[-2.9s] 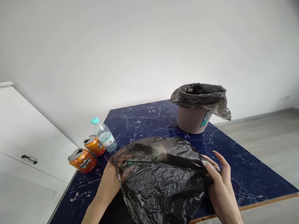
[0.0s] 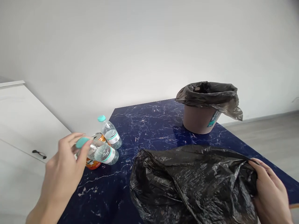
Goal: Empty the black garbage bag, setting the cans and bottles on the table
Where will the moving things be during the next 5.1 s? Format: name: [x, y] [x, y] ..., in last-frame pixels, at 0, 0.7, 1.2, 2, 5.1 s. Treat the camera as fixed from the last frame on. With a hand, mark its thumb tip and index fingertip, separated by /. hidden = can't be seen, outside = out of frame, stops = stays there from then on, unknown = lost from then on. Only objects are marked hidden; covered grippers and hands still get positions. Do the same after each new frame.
black garbage bag: [194, 185] [190, 186] [189, 186] [189, 184] [184, 178]
clear water bottle with teal cap: [100, 152] [104, 146] stops
left hand: [91, 143]/[82, 136] [100, 127]/[92, 122] [107, 141]/[104, 133] [156, 178]/[159, 174] [148, 192]/[155, 181]
right hand: [246, 162]/[247, 158] [242, 160]/[245, 158] [242, 159]/[245, 158] [240, 158]/[244, 159] [197, 155]/[201, 159]

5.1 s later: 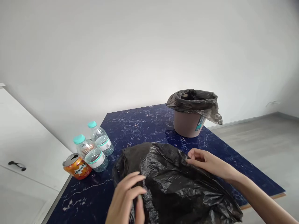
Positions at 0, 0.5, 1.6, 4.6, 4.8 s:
black garbage bag: [174, 184] [173, 184] [159, 183] [158, 197] [161, 195]
left hand: [139, 201]/[145, 188] [146, 214]/[146, 180] [144, 189]/[144, 165] [180, 217]/[181, 186] [159, 198]/[161, 173]
right hand: [186, 160]/[190, 163] [206, 144]/[208, 142] [178, 187]/[173, 163] [184, 172]/[187, 180] [185, 173]/[186, 179]

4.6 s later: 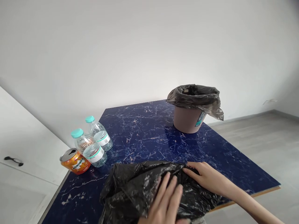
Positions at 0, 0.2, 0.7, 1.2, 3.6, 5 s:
black garbage bag: [156, 191] [160, 190] [153, 187] [148, 188] [170, 176] [181, 163]
left hand: [179, 210]/[180, 181] [157, 192]/[160, 168] [155, 195]/[152, 169] [144, 193]/[138, 167] [160, 212]/[167, 190] [172, 181]/[175, 157]
right hand: [183, 167]/[186, 175] [184, 168]/[185, 173] [160, 187]/[158, 166] [160, 183]/[159, 161] [179, 172]/[164, 184] [168, 177]/[172, 156]

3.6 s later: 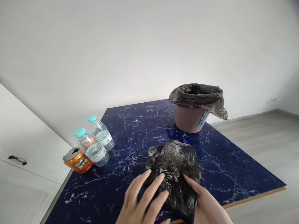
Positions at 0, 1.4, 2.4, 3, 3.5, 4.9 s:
black garbage bag: [174, 175] [184, 162] [155, 144] stops
small mauve bin with black liner: [193, 109] [193, 109] [191, 109] [195, 113] [215, 126] [215, 126]
left hand: [164, 211]/[171, 189] [175, 181]/[178, 156] [142, 152]/[144, 146] [140, 150]/[142, 151] [140, 149]/[141, 149] [136, 147]/[138, 147]
right hand: [183, 172]/[167, 184] [171, 176]/[174, 155] [189, 111]/[185, 107] [205, 108]/[200, 112] unknown

